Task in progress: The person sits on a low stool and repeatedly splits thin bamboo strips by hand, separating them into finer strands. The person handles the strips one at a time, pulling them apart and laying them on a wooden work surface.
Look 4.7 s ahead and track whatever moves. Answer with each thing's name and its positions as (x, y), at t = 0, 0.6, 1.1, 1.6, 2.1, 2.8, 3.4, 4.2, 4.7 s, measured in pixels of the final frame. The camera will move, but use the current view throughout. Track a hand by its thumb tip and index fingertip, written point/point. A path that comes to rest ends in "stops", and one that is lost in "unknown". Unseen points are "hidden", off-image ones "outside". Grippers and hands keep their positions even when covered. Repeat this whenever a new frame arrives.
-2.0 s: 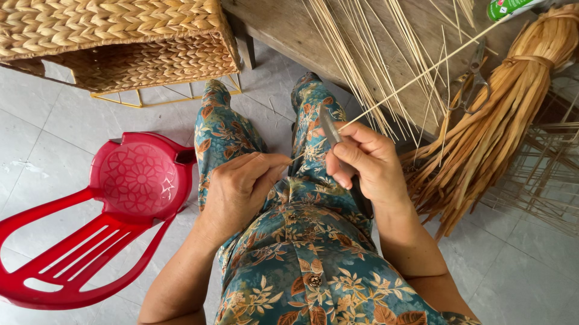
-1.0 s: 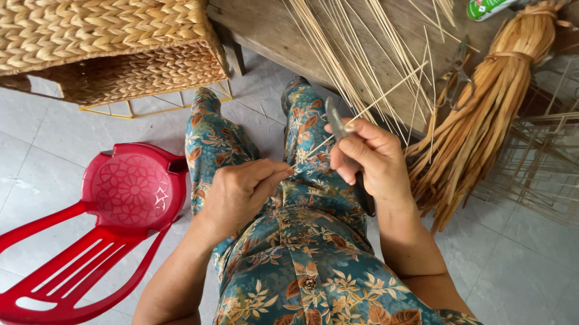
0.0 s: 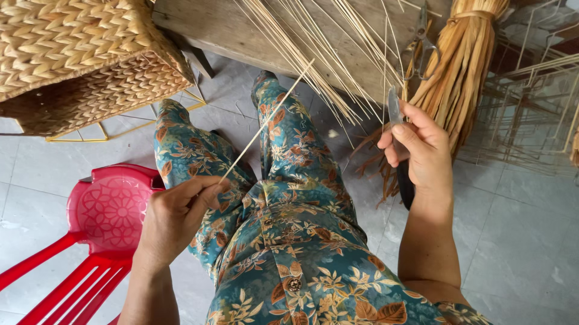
knife with black handle: (400, 149) (308, 163) (382, 116) (321, 149) (333, 156) (366, 126) (358, 147) (288, 169) (310, 146)
thin bamboo strip: (262, 126) (328, 117) (285, 129) (301, 128) (296, 122) (288, 127) (310, 138) (258, 138) (287, 114)
left hand: (219, 188)/(223, 180) (269, 181)/(271, 173) (237, 187)/(243, 179) (252, 183)/(257, 174) (249, 181)/(253, 173) (247, 183)/(250, 176) (260, 187)/(263, 183) (225, 148)/(230, 139) (234, 149)/(235, 136)
right hand: (399, 125)/(395, 102) (304, 166)/(294, 139) (380, 91)/(373, 65) (312, 136)/(299, 125) (324, 139)/(315, 108) (355, 107)/(347, 81) (349, 117)/(338, 101) (281, 162)/(266, 133) (301, 129)/(289, 109)

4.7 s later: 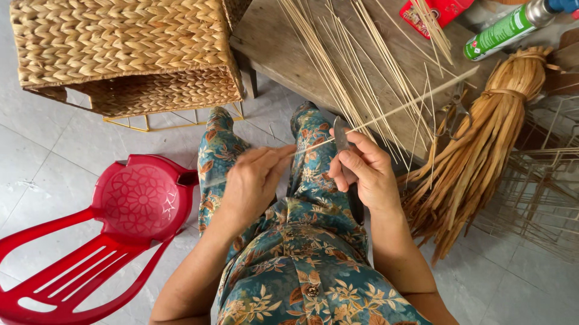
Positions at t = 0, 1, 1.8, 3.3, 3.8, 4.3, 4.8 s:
knife with black handle: (348, 170) (415, 146) (351, 168) (409, 103) (382, 82) (404, 77) (402, 78)
thin bamboo strip: (337, 137) (318, 159) (322, 150) (395, 101) hidden hidden hidden
left hand: (286, 156)/(289, 145) (271, 185)/(277, 182) (278, 181)/(285, 178) (288, 158)/(292, 152) (257, 149)/(259, 146) stops
right hand: (344, 153)/(336, 133) (422, 118)/(419, 103) (344, 149)/(334, 138) (396, 103)/(392, 99) (379, 88)/(383, 86) (398, 80)/(403, 81) (394, 88)/(396, 86)

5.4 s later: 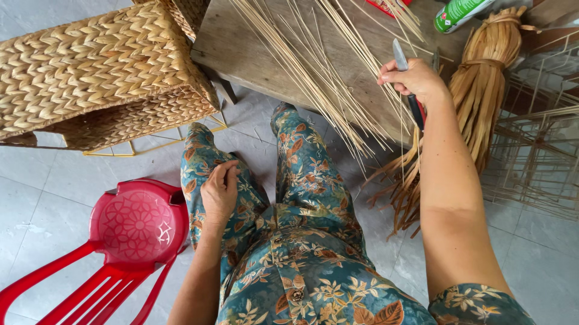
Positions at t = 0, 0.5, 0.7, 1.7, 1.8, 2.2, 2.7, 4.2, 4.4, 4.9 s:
knife with black handle: (409, 86) (366, 128) (332, 167) (297, 213) (281, 228) (262, 237) (262, 234) (272, 227) (273, 218) (283, 213)
thin bamboo strip: (375, 77) (283, 95) (249, 146) (184, 195) (191, 190) (222, 174) (225, 170) (214, 182) (218, 182) (210, 179)
left hand: (232, 167)/(234, 163) (237, 141)/(226, 117) (204, 121)/(197, 91) (190, 183)/(163, 167) (204, 187)/(176, 164) (230, 189)/(211, 169) (233, 191)/(219, 168) (203, 175)/(189, 172) (205, 168)/(190, 167) (171, 148)/(150, 153)
right hand: (384, 78)/(382, 75) (349, 143)/(347, 141) (317, 182)/(313, 179) (298, 192)/(276, 151) (287, 208)/(258, 158) (256, 215)/(234, 169) (255, 211)/(235, 170) (243, 190)/(224, 167) (242, 184)/(225, 162) (242, 183)/(230, 167)

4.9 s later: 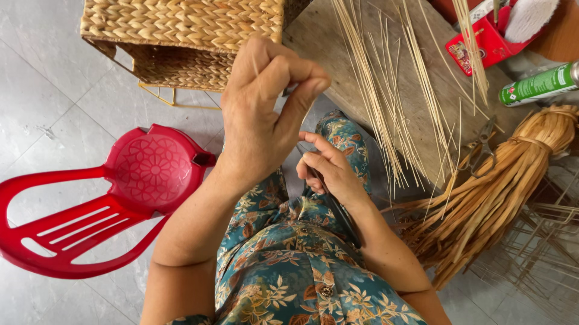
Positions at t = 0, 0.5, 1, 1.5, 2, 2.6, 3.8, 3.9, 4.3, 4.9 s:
knife with black handle: (329, 194) (343, 181) (340, 175) (328, 180) (347, 182) (366, 156) (406, 187) (389, 197) (358, 178) (359, 176)
thin bamboo strip: (301, 131) (334, 90) (325, 85) (298, 85) (268, 78) (291, 100) (307, 105) (309, 108) (310, 123) (309, 115)
fine split bamboo strand: hidden (325, 93) (318, 88) (291, 65) (260, 62) (353, 101) (317, 106) (312, 105) (307, 102) (298, 98)
left hand: (328, 79)/(318, 74) (326, 116)/(319, 60) (320, 98)/(321, 97) (302, 70)/(302, 69) (262, 48)/(262, 34) (293, 88)/(294, 72) (309, 95)/(315, 97) (312, 98)/(317, 99) (313, 105)/(318, 107) (312, 106)/(316, 109)
right hand: (306, 152)/(296, 135) (327, 134)/(317, 118) (324, 131)/(313, 115) (309, 149)/(301, 133) (337, 143)/(330, 138) (356, 126)/(353, 131) (420, 158)/(403, 135) (396, 163)/(384, 140) (360, 163)/(351, 156) (361, 161)/(353, 160)

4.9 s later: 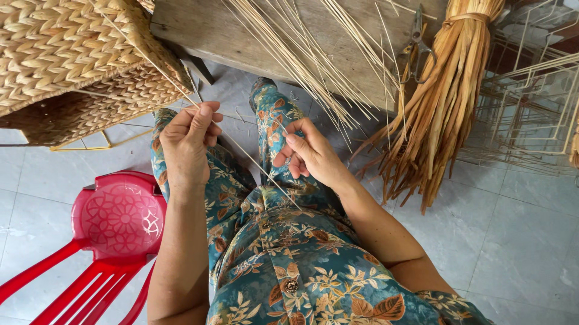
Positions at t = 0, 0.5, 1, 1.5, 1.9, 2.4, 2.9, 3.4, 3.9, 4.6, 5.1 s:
knife with black handle: (299, 149) (309, 124) (336, 153) (391, 134) (411, 117) (416, 95) (340, 92) (236, 31) (247, 101) (254, 136) (260, 164)
thin bamboo strip: (208, 117) (270, 141) (191, 110) (225, 130) (224, 134) (219, 139) (202, 139) (193, 140) (195, 89) (172, 124) (195, 148)
fine split bamboo strand: (185, 107) (229, 158) (206, 134) (213, 120) (211, 125) (203, 129) (175, 132) (153, 128) (164, 75) (199, 40) (216, 61)
few fine bamboo strands: (394, 59) (394, 59) (394, 59) (394, 59) (403, 68) (401, 53) (295, 47) (198, 11) (211, 63) stops
left hand: (204, 107)/(214, 106) (284, 146)/(286, 144) (227, 129)/(237, 128) (227, 127)/(237, 126) (223, 130)/(232, 129) (217, 134)/(227, 132) (199, 134)/(210, 131) (189, 135)/(199, 131) (200, 96)/(202, 88) (171, 126)/(174, 121) (185, 153)/(193, 147)
right hand: (291, 134)/(286, 135) (307, 117)/(305, 120) (335, 151)/(329, 145) (382, 131)/(391, 134) (398, 120)/(404, 120) (404, 101)/(410, 101) (323, 90)/(324, 85) (234, 34)/(241, 32) (224, 115)/(229, 115) (243, 80)/(246, 89) (250, 150)/(231, 128)

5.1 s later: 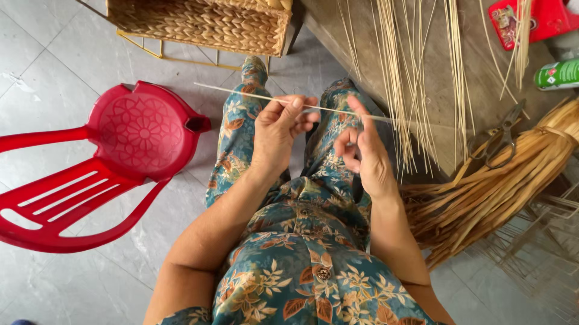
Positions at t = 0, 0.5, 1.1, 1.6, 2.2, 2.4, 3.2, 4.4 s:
knife with black handle: (360, 153) (379, 170) (356, 167) (414, 167) (405, 186) (358, 169) (333, 187) (333, 169)
thin bamboo strip: (303, 106) (370, 132) (417, 117) (385, 141) (395, 108) (421, 118) (314, 128) (353, 138)
left hand: (293, 105)/(301, 104) (300, 148)/(305, 128) (316, 169)/(323, 166) (292, 178)/(302, 176) (301, 161)/(311, 160) (319, 165)/(328, 164) (314, 132)/(320, 121) (316, 150)/(319, 141)
right hand: (368, 137)/(349, 108) (393, 142)/(365, 126) (342, 160)/(348, 144) (414, 134)/(414, 127) (417, 146)/(406, 130) (353, 167)/(351, 139) (334, 183)/(314, 160) (323, 168)/(325, 137)

